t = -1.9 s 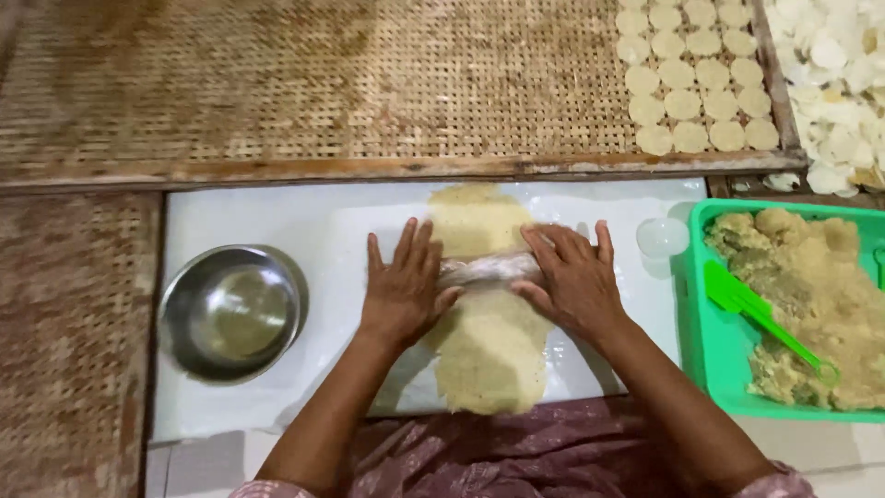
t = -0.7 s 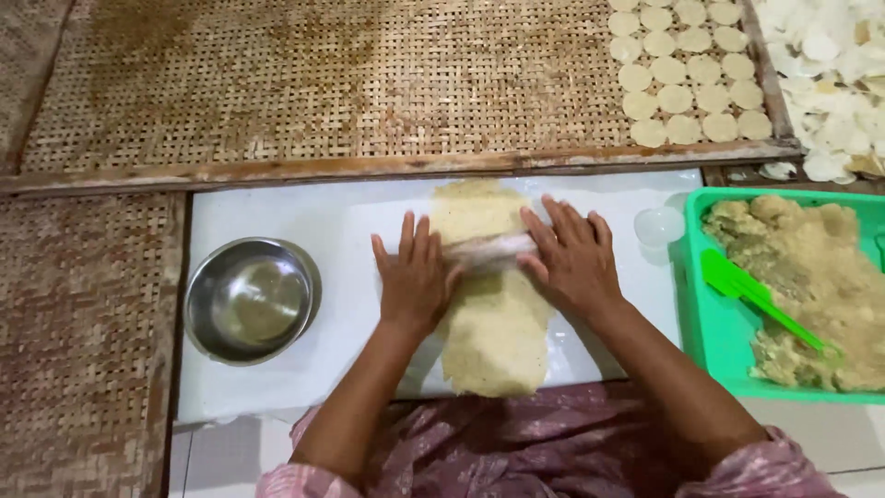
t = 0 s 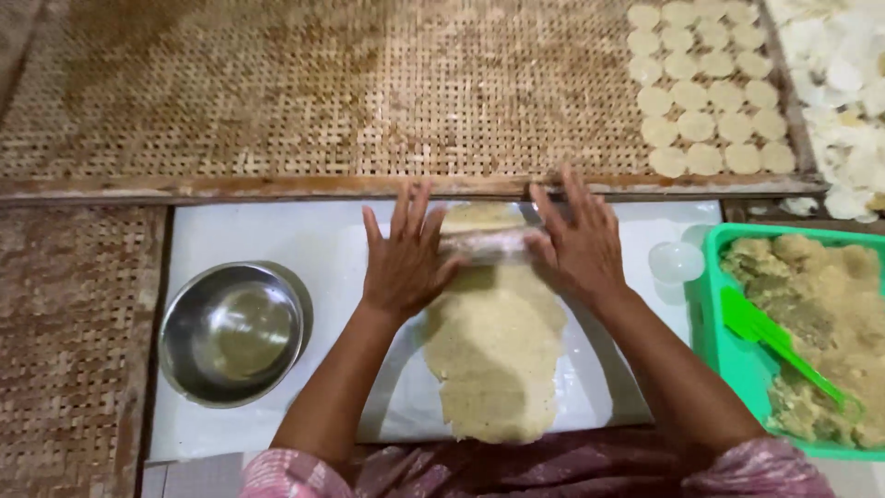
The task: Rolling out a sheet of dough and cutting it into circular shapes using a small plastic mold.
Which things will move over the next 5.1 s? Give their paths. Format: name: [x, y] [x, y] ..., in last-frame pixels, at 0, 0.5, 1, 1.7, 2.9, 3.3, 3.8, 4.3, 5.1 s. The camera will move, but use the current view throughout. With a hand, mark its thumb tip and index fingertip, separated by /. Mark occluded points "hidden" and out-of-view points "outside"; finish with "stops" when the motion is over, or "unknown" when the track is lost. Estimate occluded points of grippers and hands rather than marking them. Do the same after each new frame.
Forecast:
plastic-wrapped wooden rolling pin: [489, 245] [485, 201] [488, 251] [487, 287] [494, 293] [493, 274] [497, 348] [489, 293] [496, 368]
left hand: [465, 254]/[439, 209] [452, 163]/[436, 118] [457, 277]/[434, 226] [487, 332]/[465, 279] [478, 304]/[461, 278] [473, 236]/[458, 193] [472, 386]/[457, 349] [443, 235]/[441, 219] [475, 387]/[439, 343]
right hand: [525, 233]/[532, 184] [526, 160]/[532, 116] [518, 262]/[531, 212] [518, 313]/[538, 256] [524, 299]/[537, 273] [521, 240]/[530, 197] [534, 405]/[557, 346] [524, 242]/[531, 218] [530, 410]/[545, 349]

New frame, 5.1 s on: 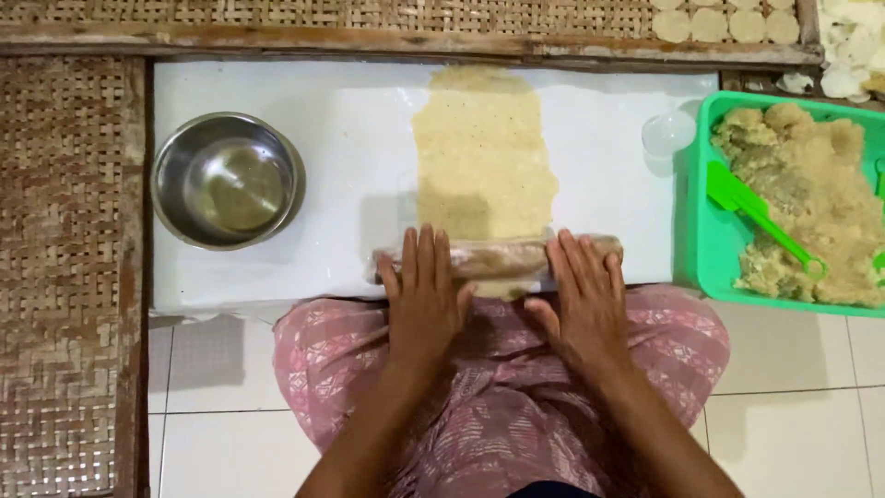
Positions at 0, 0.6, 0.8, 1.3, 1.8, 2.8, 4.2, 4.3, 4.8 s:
plastic-wrapped wooden rolling pin: [496, 260] [490, 158] [491, 140] [506, 244] [504, 271] [499, 169] [482, 195] [485, 178] [485, 70]
left hand: [472, 277]/[439, 231] [457, 91]/[431, 37] [451, 58]/[428, 0] [473, 252]/[451, 205] [450, 281]/[455, 242] [438, 176]/[456, 150] [422, 211]/[424, 178] [422, 193]/[426, 160] [456, 37]/outside
right hand: [526, 302]/[550, 244] [520, 101]/[529, 62] [510, 77]/[524, 29] [531, 259]/[530, 213] [543, 278]/[539, 242] [537, 194]/[535, 136] [538, 216]/[528, 166] [541, 204]/[534, 149] [536, 29]/outside

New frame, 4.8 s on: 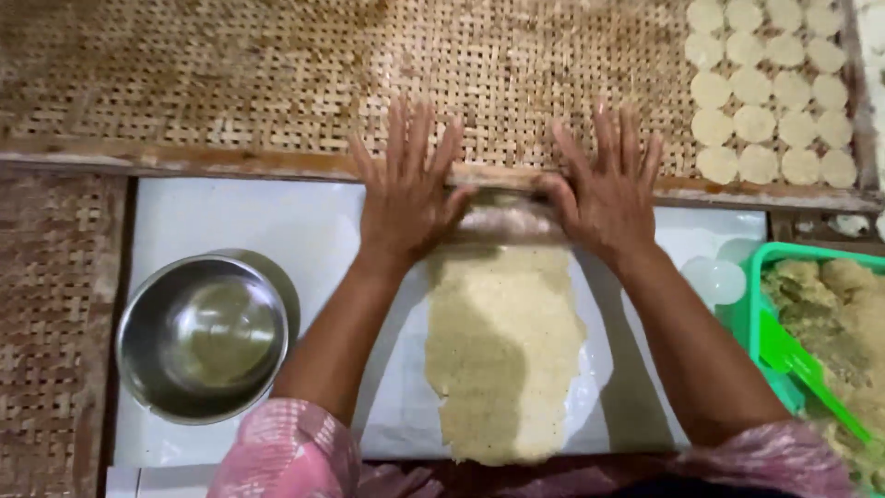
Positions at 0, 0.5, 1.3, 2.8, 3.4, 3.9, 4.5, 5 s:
plastic-wrapped wooden rolling pin: [506, 221] [507, 317] [508, 360] [398, 355] [336, 347] [320, 381] stops
small translucent plastic mold: [716, 282] [716, 282] [716, 282] [716, 282] hidden hidden [630, 285] [494, 252]
left hand: [475, 181]/[455, 118] [474, 349]/[443, 283] [487, 332]/[455, 282] [399, 371]/[380, 331] [365, 340]/[351, 294] [379, 353]/[361, 297] [293, 337]/[265, 292] [248, 356]/[238, 307]
right hand: [551, 175]/[556, 125] [536, 340]/[558, 271] [534, 315]/[534, 265] [567, 375]/[566, 329] [703, 329]/[728, 285] [688, 345]/[687, 300] [610, 319]/[595, 271] [486, 279]/[456, 245]

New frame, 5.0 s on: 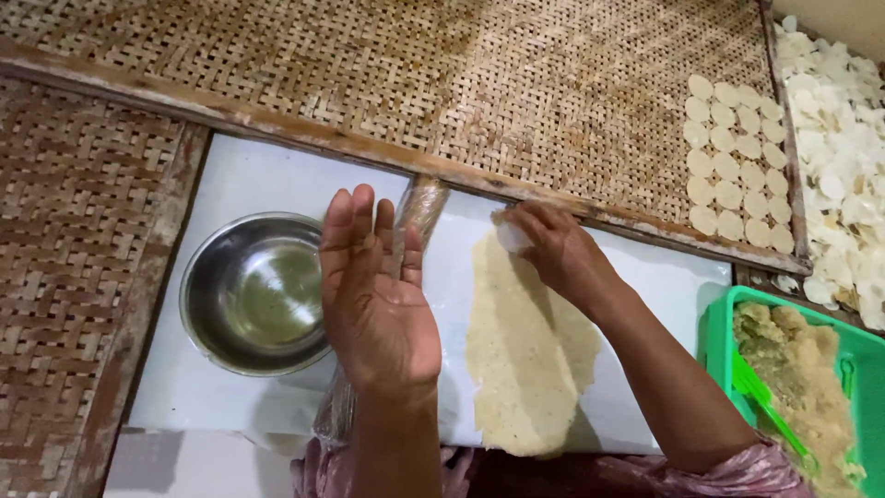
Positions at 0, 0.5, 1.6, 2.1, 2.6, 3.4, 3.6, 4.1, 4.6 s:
small translucent plastic mold: [516, 235] [512, 230] [508, 225] [506, 230] [555, 238] [540, 236] stops
left hand: [369, 244]/[344, 200] [386, 247]/[360, 198] [395, 242]/[367, 201] [401, 245]/[373, 202] stops
right hand: [519, 252]/[504, 214] [518, 247]/[501, 209] [509, 243]/[509, 200] [514, 251]/[501, 210] [559, 258]/[545, 221] [546, 254]/[526, 219] [543, 257]/[529, 216] [539, 255]/[525, 216] [539, 258]/[537, 213]

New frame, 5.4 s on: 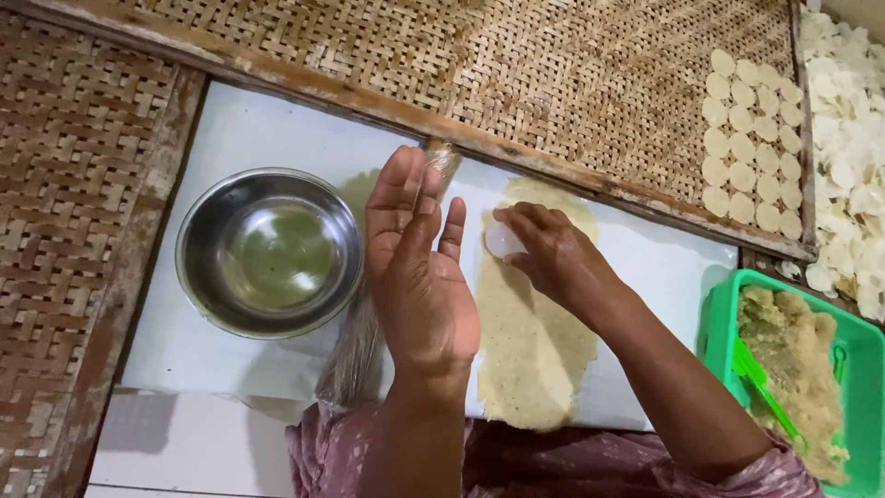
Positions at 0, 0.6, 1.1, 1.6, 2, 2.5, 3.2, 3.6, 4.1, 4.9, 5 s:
small translucent plastic mold: [505, 239] [495, 237] [496, 241] [496, 241] [495, 238] [592, 251] [544, 250] stops
left hand: [426, 207]/[400, 160] [428, 205]/[401, 161] [434, 212]/[409, 166] [434, 212]/[406, 165] [444, 216]/[414, 167] [450, 216]/[416, 168] [456, 214]/[421, 166] [454, 209]/[420, 159] stops
right hand: [512, 265]/[499, 212] [498, 259]/[504, 206] [487, 273]/[507, 203] [515, 258]/[484, 224] [485, 258]/[507, 216] [595, 274]/[593, 227] [547, 274]/[543, 225] [540, 267]/[545, 217] [532, 263]/[555, 221] [548, 262]/[537, 223] [540, 266]/[539, 220]

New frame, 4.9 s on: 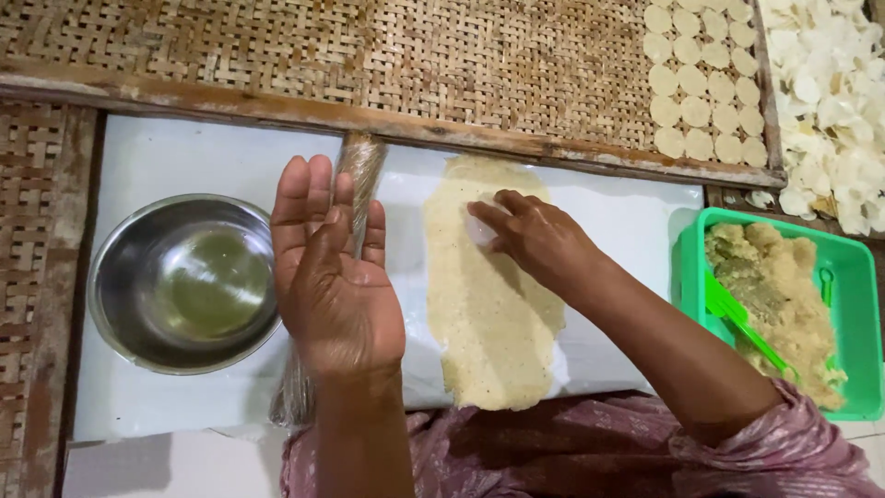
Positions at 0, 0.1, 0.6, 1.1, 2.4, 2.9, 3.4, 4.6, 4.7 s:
small translucent plastic mold: [481, 225] [483, 226] [497, 221] [566, 224] [519, 221] [519, 219] [525, 215] [497, 241] [476, 251]
left hand: [334, 218]/[296, 168] [337, 216]/[297, 170] [351, 219]/[310, 170] [358, 214]/[313, 157] [358, 211]/[315, 161] [357, 205]/[317, 158] [366, 204]/[330, 151] [343, 208]/[306, 154] [340, 211]/[303, 155]
right hand: [491, 245]/[473, 206] [485, 249]/[478, 202] [492, 238]/[497, 194] [566, 246]/[561, 193] [533, 240]/[517, 196] [528, 242]/[519, 192] [514, 241]/[524, 173] [503, 267]/[488, 208] [488, 278]/[469, 222]

